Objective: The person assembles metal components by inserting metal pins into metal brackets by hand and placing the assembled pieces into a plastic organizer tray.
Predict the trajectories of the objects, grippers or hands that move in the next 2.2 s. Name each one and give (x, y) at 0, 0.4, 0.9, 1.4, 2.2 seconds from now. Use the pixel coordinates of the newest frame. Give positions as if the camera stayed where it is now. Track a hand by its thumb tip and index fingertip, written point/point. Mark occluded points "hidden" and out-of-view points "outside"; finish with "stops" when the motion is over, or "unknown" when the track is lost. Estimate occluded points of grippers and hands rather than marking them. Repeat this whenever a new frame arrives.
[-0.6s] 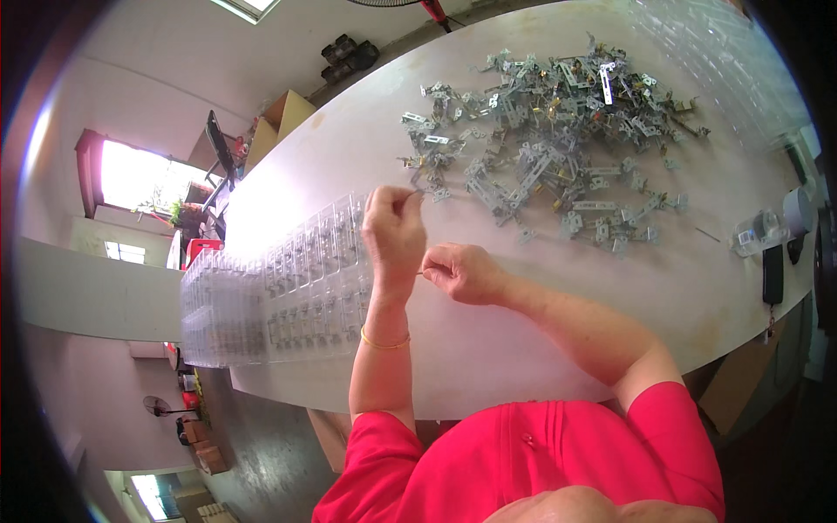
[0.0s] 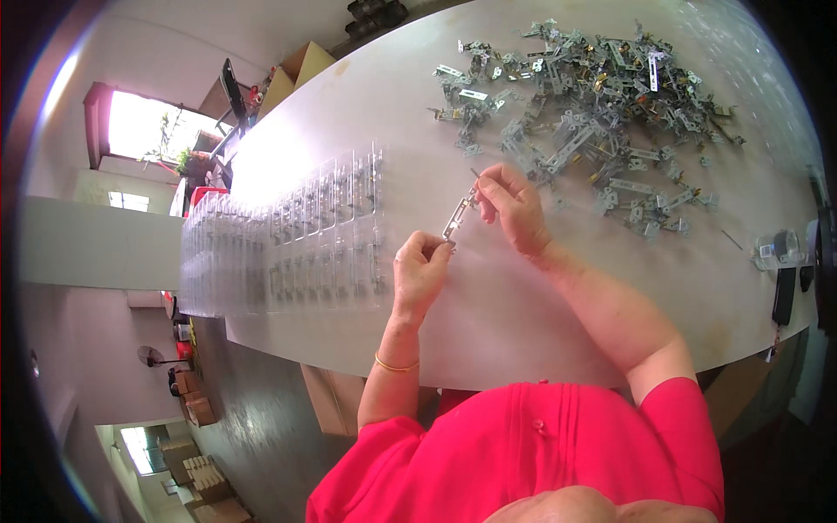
slotted metal bracket: (459, 216) (463, 228) (457, 208) (452, 199) (461, 208)
thin metal pin: (476, 174) (483, 167) (474, 170) (464, 190) (460, 188)
left hand: (449, 244)/(446, 248) (453, 221)/(446, 224) (453, 201)/(455, 208) (443, 201)/(443, 209) (450, 208)/(446, 213)
right hand: (481, 181)/(479, 188) (487, 175)/(484, 178) (479, 179)/(477, 178) (472, 198)/(471, 193) (473, 197)/(472, 191)

